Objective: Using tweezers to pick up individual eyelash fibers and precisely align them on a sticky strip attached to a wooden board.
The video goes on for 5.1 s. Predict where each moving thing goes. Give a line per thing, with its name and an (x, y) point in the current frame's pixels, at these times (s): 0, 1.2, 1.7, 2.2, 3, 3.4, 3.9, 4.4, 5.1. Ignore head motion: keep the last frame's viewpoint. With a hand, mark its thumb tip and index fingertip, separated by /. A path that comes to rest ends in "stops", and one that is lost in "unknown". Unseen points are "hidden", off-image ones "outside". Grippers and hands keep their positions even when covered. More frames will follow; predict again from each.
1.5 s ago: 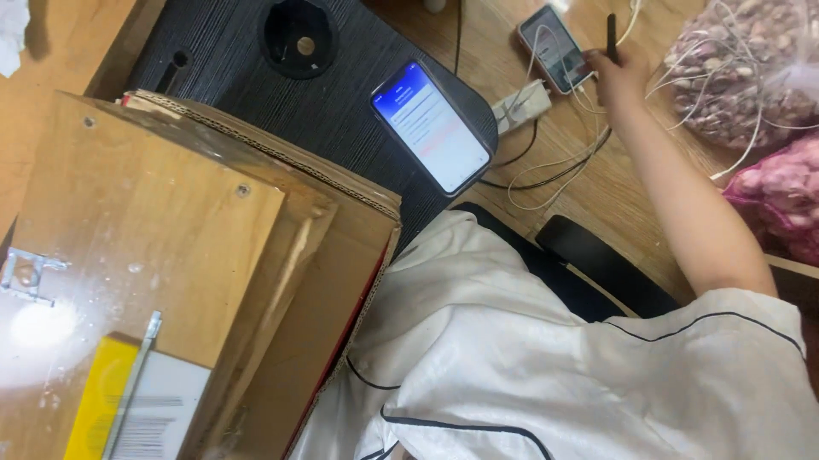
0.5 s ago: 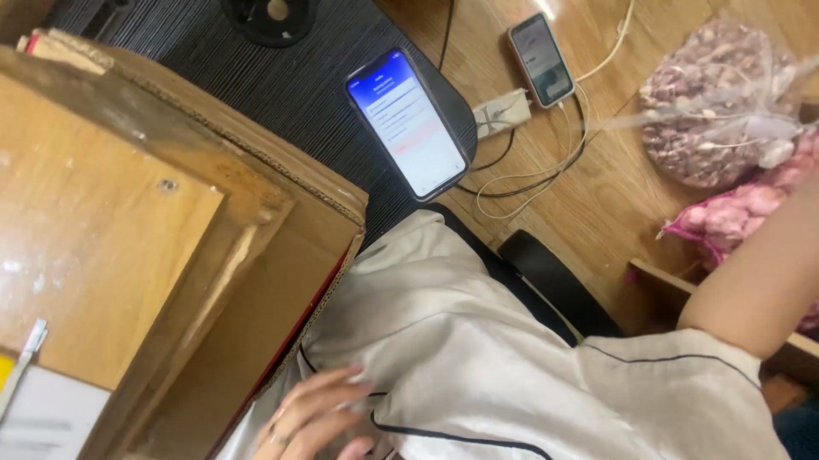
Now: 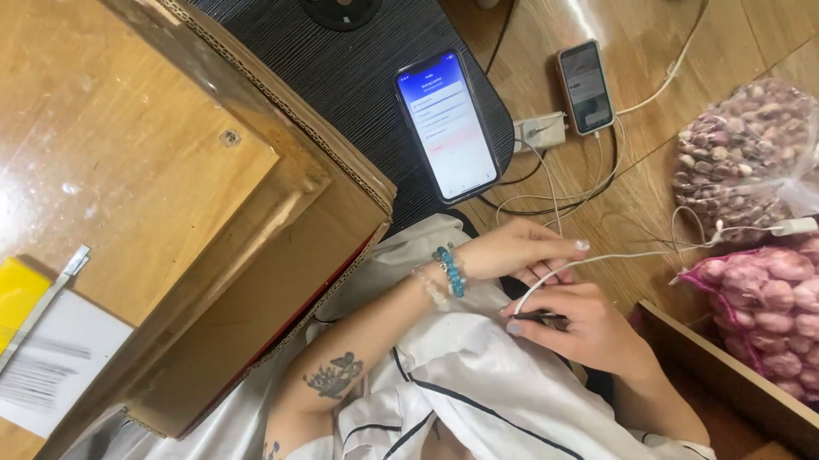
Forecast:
black tweezers: (543, 318) (568, 215) (598, 192) (642, 210) hidden hidden hidden hidden (521, 238)
white charging cable: (601, 258) (509, 288) (492, 310) (510, 348) outside (630, 403) (637, 343) (596, 315) (544, 366)
white charger plug: (796, 226) (518, 237) (487, 188) stops
left hand: (578, 242)/(576, 261) (458, 347)/(449, 349) (380, 394)/(388, 415) (388, 415)/(380, 429) (427, 313)/(433, 300) (477, 301)/(502, 299) (483, 316)/(500, 316) (476, 305)/(489, 312) (476, 209)/(446, 127)
right hand: (517, 327)/(509, 315) (548, 220)/(559, 207) (561, 197)/(563, 184) (578, 205)/(581, 196) unknown

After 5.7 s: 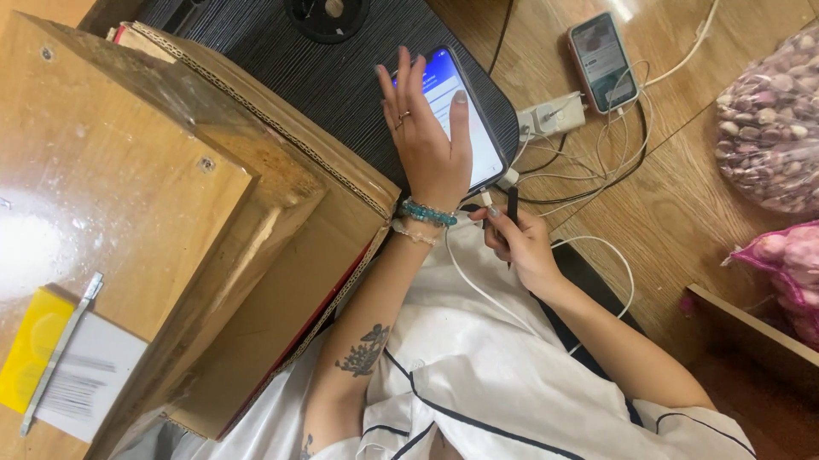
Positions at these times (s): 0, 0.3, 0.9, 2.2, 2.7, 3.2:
black tweezers: (512, 215) (508, 211) (523, 191) hidden (469, 132) (471, 92)
white charging cable: (563, 348) (559, 344) (549, 334) (482, 290) stops
smartphone with blue and white screen: (453, 121) (450, 120) (448, 120) (390, 183) (421, 128) (447, 102)
right hand: (494, 211)/(475, 220) (489, 208)/(472, 218) (500, 192)/(491, 207) (518, 220)/(519, 203) (432, 172)/(469, 92) (459, 142)/(453, 33)

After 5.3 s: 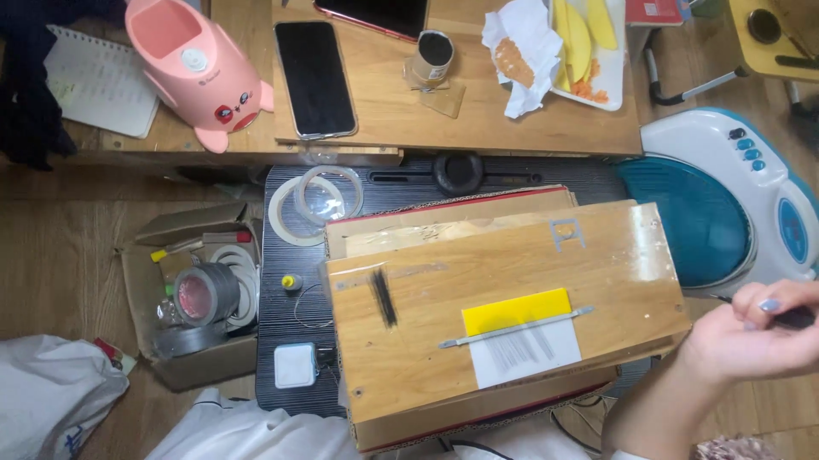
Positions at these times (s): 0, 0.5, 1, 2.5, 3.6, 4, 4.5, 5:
black tweezers: (793, 317) (766, 340) (690, 349) (689, 358) (618, 363) (574, 394) (515, 416) (505, 389)
right hand: outside/(786, 311) outside/(809, 393) (782, 375)/(709, 332) (661, 356)/(668, 347) (618, 376)/(608, 357) (578, 423)/(573, 375) (498, 422)/(501, 386) (459, 373)/(469, 348)

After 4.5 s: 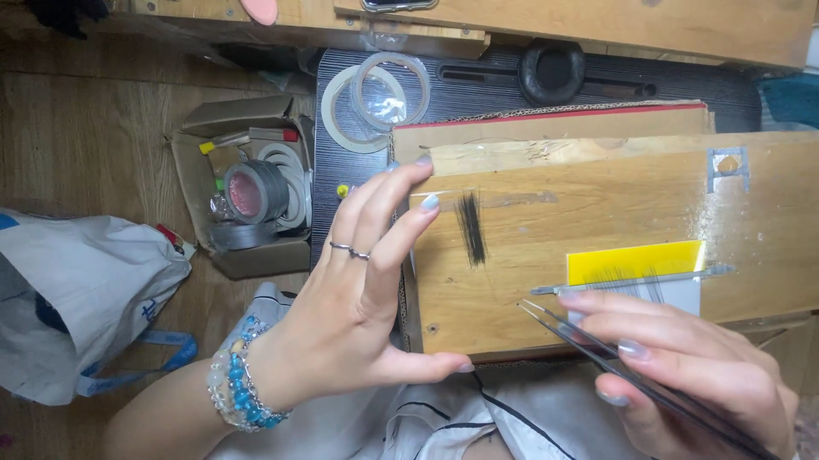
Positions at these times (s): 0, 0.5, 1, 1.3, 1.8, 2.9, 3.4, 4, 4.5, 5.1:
black tweezers: (640, 381) (631, 348) (618, 356) (621, 354) (732, 336) outside outside outside (817, 355) (815, 348)
left hand: (475, 363)/(435, 211) (473, 367)/(427, 216) (473, 365)/(429, 216) (475, 366)/(431, 216) (478, 366)/(439, 215) (479, 366)/(466, 195) (482, 369)/(469, 197) (479, 359)/(468, 178) (468, 351)/(450, 181) (469, 351)/(451, 180)
right hand: (610, 381)/(628, 344) (563, 317)/(585, 292) (543, 314)/(564, 294) (548, 307)/(565, 290) (697, 303)/(674, 297) outside outside (804, 335)/(767, 345) (814, 337)/(794, 356) (810, 336)/(803, 339)

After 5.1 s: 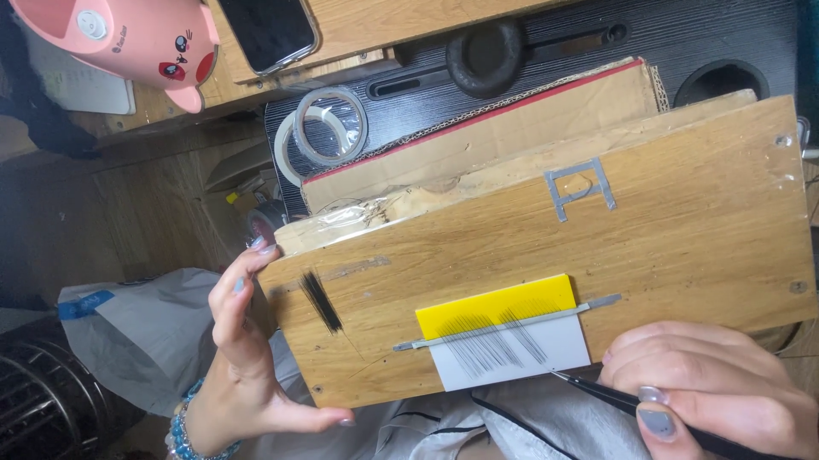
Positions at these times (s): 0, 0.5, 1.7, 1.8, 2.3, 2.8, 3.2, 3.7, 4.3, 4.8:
black tweezers: (665, 418) (670, 421) (693, 427) (692, 425) (691, 429) stops
left hand: (348, 411)/(245, 285) (348, 410)/(246, 285) (349, 424)/(243, 286) (349, 424)/(242, 286) (347, 424)/(243, 284) (349, 424)/(243, 287) (351, 431)/(245, 299) outside/(391, 385) outside/(493, 352) outside/(509, 345)

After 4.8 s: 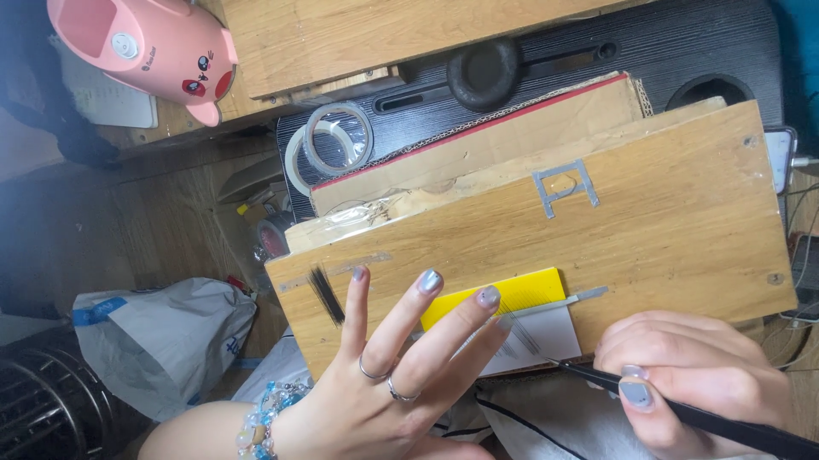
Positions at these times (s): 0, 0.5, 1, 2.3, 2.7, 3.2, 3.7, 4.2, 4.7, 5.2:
left hand: outside/(503, 328) outside/(495, 327) outside/(478, 325) (459, 365)/(465, 358) (460, 397)/(473, 374) (460, 396)/(473, 376) (464, 394)/(478, 373) (480, 396)/(480, 381) (474, 399)/(465, 401) (466, 416)/(450, 417)
right hand: (628, 384)/(644, 393) (635, 385)/(651, 388) (626, 383)/(642, 400) (647, 394)/(654, 379) (651, 396)/(657, 383) (648, 394)/(653, 383) (637, 385)/(649, 399) (633, 385)/(648, 401) (629, 383)/(641, 402) (647, 398)/(662, 395)

